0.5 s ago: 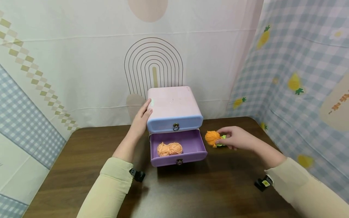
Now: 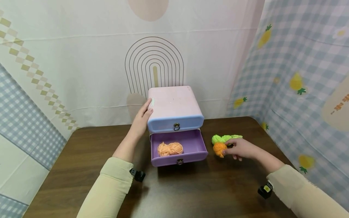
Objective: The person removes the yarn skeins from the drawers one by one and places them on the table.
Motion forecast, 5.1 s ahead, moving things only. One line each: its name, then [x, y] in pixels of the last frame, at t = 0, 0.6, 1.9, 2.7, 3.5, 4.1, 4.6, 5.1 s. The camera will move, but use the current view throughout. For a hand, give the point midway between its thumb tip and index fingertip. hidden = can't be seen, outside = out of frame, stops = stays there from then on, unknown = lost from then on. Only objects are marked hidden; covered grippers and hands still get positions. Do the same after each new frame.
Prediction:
right hand: [224, 148] [224, 151] [221, 142] [182, 145] [171, 149] [174, 151] [175, 152] [177, 146]

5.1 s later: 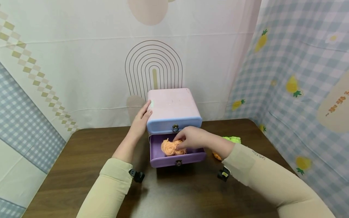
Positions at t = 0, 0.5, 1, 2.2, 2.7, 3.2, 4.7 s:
peach yarn skein: [173, 148] [180, 141] [182, 137] [189, 124] [197, 117] [204, 119] [200, 154]
right hand: [176, 147] [183, 141] [185, 136] [194, 122] [201, 115] [208, 119] [203, 152]

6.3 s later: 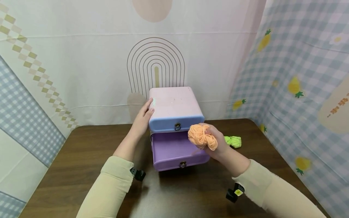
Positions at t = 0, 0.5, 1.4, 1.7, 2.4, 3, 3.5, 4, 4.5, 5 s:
peach yarn skein: [202, 137] [197, 131] [191, 133] [190, 129] [183, 150] [181, 154] [181, 152] [179, 150] stops
right hand: [201, 133] [198, 128] [194, 131] [193, 128] [185, 148] [184, 153] [184, 152] [182, 150] [179, 150] [179, 151]

